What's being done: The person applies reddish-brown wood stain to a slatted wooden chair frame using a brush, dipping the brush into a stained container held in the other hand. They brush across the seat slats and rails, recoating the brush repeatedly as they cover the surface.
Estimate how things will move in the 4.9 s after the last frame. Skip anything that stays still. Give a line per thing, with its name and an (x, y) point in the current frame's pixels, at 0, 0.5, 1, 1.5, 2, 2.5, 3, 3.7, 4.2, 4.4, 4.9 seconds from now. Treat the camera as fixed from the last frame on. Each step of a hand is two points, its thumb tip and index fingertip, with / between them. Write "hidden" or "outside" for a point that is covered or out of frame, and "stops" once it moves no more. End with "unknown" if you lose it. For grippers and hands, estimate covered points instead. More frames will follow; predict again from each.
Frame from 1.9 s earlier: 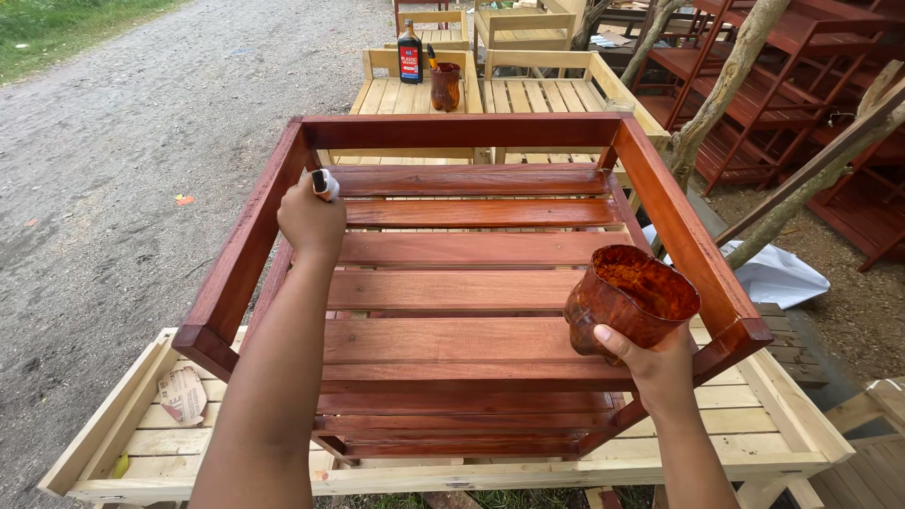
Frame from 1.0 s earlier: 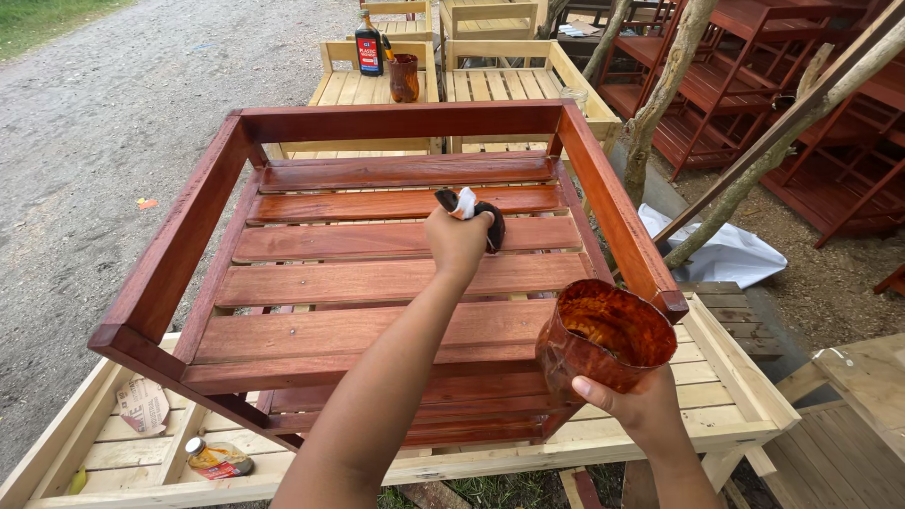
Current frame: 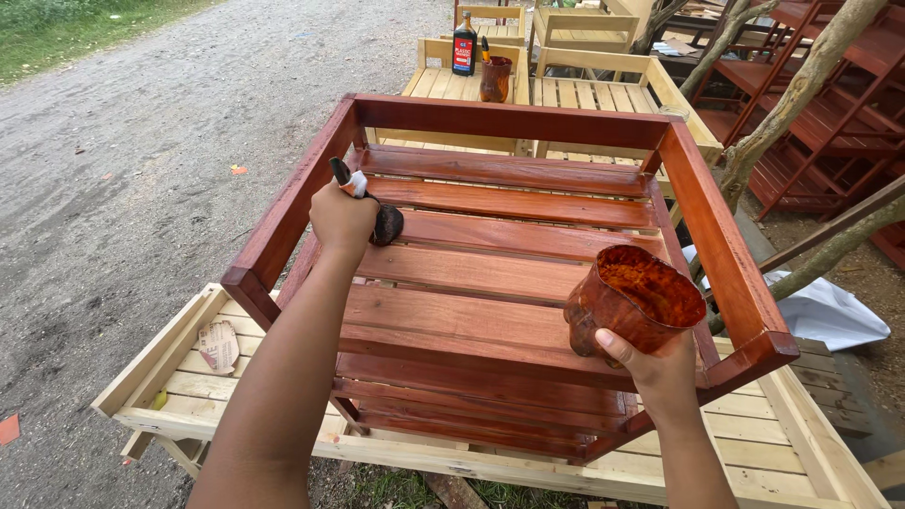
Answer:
black-handled brush wrapped with white cloth: (365, 198) (442, 225) (398, 203) (371, 181) (541, 185) (661, 175) (667, 185) (573, 188) (452, 190) (423, 187) (403, 175)
stained cut plastic bottle container: (633, 305) (662, 339) (633, 308) (611, 282) (689, 332) (730, 356) (696, 342) (637, 318) (582, 316) (580, 311) (598, 305)
left hand: (366, 200)/(359, 195) (436, 230)/(432, 225) (398, 203)/(386, 204) (368, 181)/(367, 174) (534, 193)/(536, 189) (672, 191)/(651, 171) (668, 209)/(661, 175) (573, 208)/(560, 182) (455, 209)/(438, 181) (424, 205)/(406, 177) (399, 179)/(390, 173)
right hand: (601, 334)/(632, 282) (629, 371)/(658, 312) (605, 340)/(634, 289) (586, 310)/(611, 261) (653, 363)/(691, 308) (693, 385)/(723, 328) (661, 368)/(699, 319) (607, 350)/(633, 299) (558, 353)/(576, 295) (556, 347)/(575, 290) (574, 339)/(591, 285)

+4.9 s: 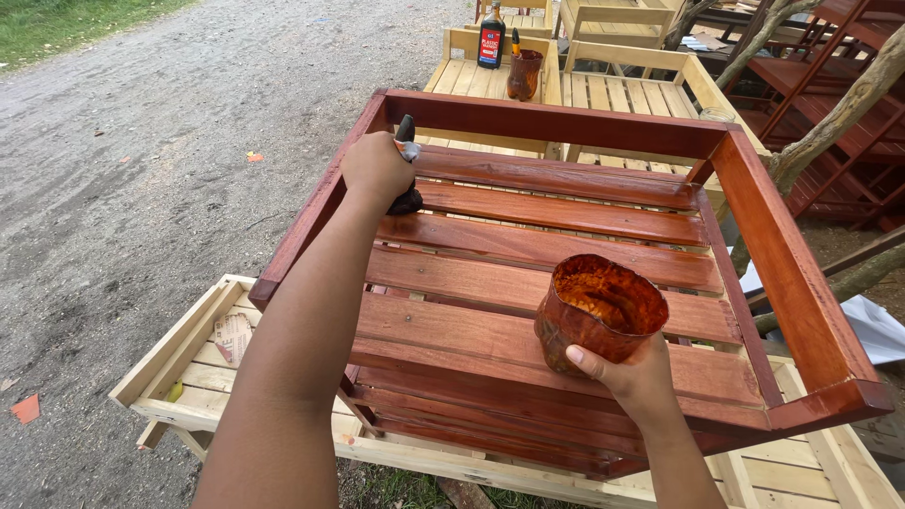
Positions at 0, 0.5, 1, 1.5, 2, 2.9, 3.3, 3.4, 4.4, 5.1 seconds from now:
black-handled brush wrapped with white cloth: (407, 161) (419, 147) (580, 164) (621, 172) (676, 190) (362, 151) (401, 139) (438, 125) (659, 130) (665, 134)
stained cut plastic bottle container: (601, 315) (643, 324) (714, 361) (726, 350) (709, 340) (623, 319) (666, 316) (681, 311) (718, 271) (718, 275)
left hand: (402, 164)/(394, 158) (414, 158)/(409, 159) (597, 179)/(569, 167) (639, 181)/(621, 176) (685, 190)/(675, 188) (359, 152)/(360, 150) (398, 143)/(383, 137) (440, 125)/(432, 123) (670, 130)/(656, 130) (666, 135)/(662, 130)
right hand: (570, 351)/(597, 293) (609, 360)/(635, 301) (671, 393)/(710, 331) (683, 377)/(724, 320) (667, 362)/(711, 314) (577, 348)/(623, 294) (620, 341)/(683, 295) (634, 334)/(699, 291) (681, 287)/(731, 251) (678, 288)/(731, 254)

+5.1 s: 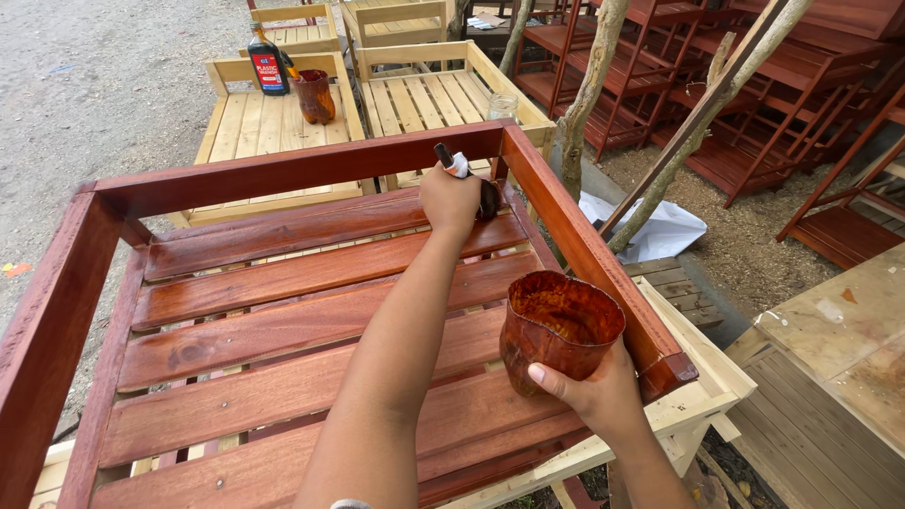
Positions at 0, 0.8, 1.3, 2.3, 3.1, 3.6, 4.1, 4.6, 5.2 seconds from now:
black-handled brush wrapped with white cloth: (467, 175) (165, 242) (109, 231) (164, 420) (427, 357) (463, 323) (153, 412) (386, 339) (539, 320)
stained cut plastic bottle container: (561, 335) (399, 373) (397, 389) outside outside (650, 487) (625, 476) outside outside
left hand: (468, 176)/(462, 171) (164, 240)/(153, 237) (107, 244)/(96, 247) (191, 402)/(150, 412) (447, 348)/(411, 344) (473, 324)/(457, 322) (177, 425)/(132, 392) (399, 357)/(387, 330) (533, 351)/(528, 309)
right hand: (533, 368)/(564, 302) (368, 418)/(401, 341) (364, 438)/(399, 357) outside/(653, 482) outside/(688, 493) outside/(635, 445) outside/(614, 428) outside/(641, 482) outside

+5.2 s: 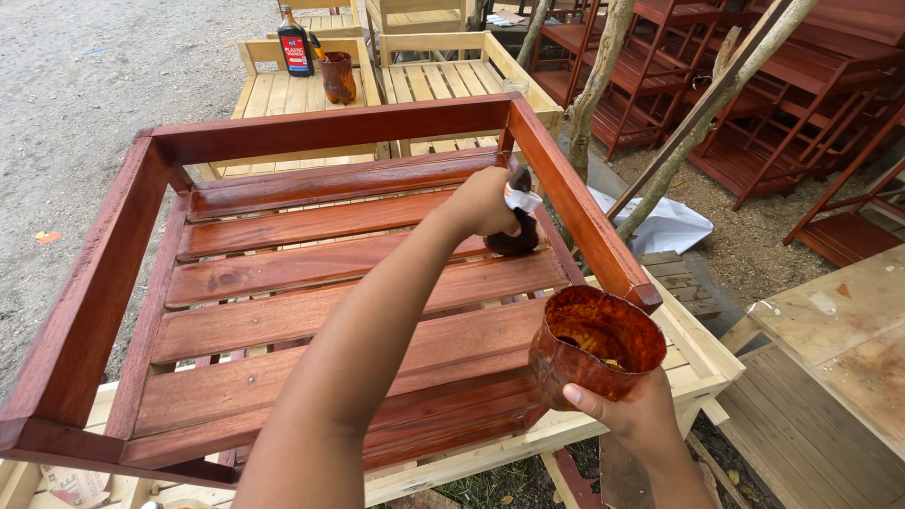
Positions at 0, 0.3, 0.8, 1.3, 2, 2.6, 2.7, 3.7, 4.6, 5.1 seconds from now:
black-handled brush wrapped with white cloth: (519, 209) (548, 214) (576, 201) (583, 190) (419, 224) (207, 249) (190, 252) (221, 215) (227, 227) (225, 226)
stained cut plastic bottle container: (597, 348) (608, 355) (627, 366) (691, 384) (554, 348) (494, 331) (498, 327) (525, 291) (546, 309) (556, 308)
left hand: (513, 233)/(511, 203) (538, 226)/(538, 218) (567, 210)/(565, 210) (585, 191)/(578, 193) (416, 235)/(404, 217) (205, 266)/(182, 250) (195, 271)/(172, 252) (215, 237)/(220, 228) (234, 233)/(221, 244) (214, 246)/(208, 235)
right hand: (568, 389)/(591, 319) (580, 395)/(604, 324) (598, 406)/(618, 330) (663, 425)/(680, 346) (532, 402)/(546, 316) (474, 382)/(484, 302) (475, 375)/(485, 297) (511, 335)/(512, 275) (531, 352)/(531, 287) (538, 350)/(543, 286)

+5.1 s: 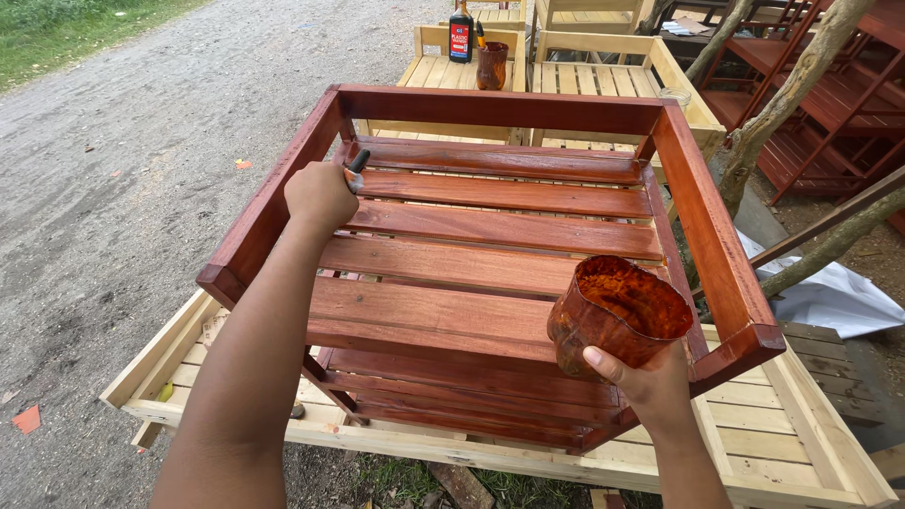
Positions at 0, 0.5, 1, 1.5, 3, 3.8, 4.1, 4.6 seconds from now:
black-handled brush wrapped with white cloth: (353, 177) (362, 159) (408, 195) (326, 184) (619, 210) (313, 194) (502, 202) (634, 196)
stained cut plastic bottle container: (619, 318) (589, 307) (533, 277) (547, 282) (655, 352) (656, 340) (667, 370) (664, 367)
left hand: (342, 191)/(340, 182) (380, 172)/(360, 156) (420, 191)/(407, 191) (328, 187)/(320, 182) (621, 211)/(618, 209) (325, 191)/(318, 192) (504, 199)/(499, 194) (651, 196)/(643, 195)
right hand: (587, 352)/(613, 294) (559, 341)/(588, 282) (506, 308)/(537, 257) (520, 315)/(546, 266) (619, 387)/(655, 324) (616, 368)/(655, 314) (626, 401)/(668, 342) (619, 392)/(667, 339)

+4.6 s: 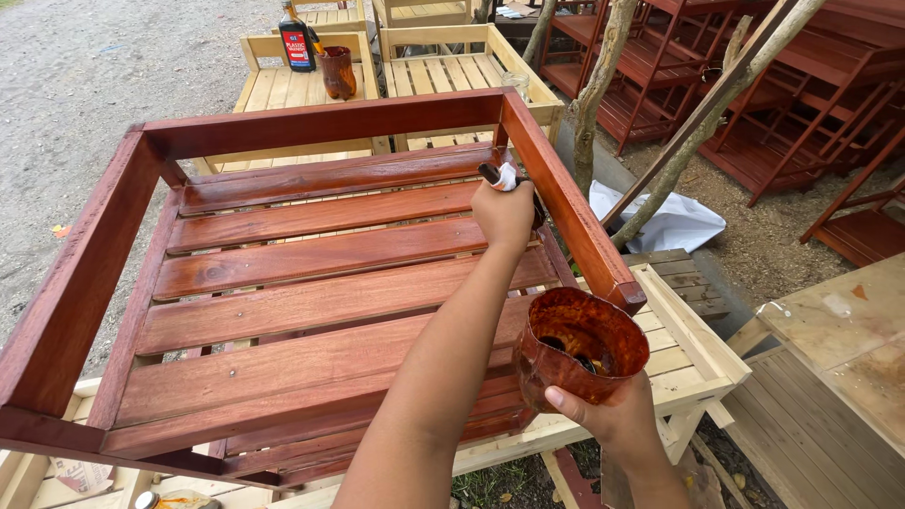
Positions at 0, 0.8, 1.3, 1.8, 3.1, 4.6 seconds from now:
black-handled brush wrapped with white cloth: (512, 185) (489, 199) (498, 190) (513, 195) (312, 250) (345, 194)
stained cut plastic bottle container: (581, 351) (582, 361) (607, 368) (633, 386) (555, 396) (531, 369)
left hand: (527, 183)/(519, 183) (506, 192)/(486, 198) (507, 189)/(501, 190) (524, 199)/(511, 198) (324, 242)/(310, 246) (345, 187)/(337, 187)
right hand: (550, 390)/(577, 320) (549, 402)/(577, 326) (577, 409)/(598, 329) (605, 436)/(622, 349) (529, 451)/(550, 355) (500, 421)/(526, 331)

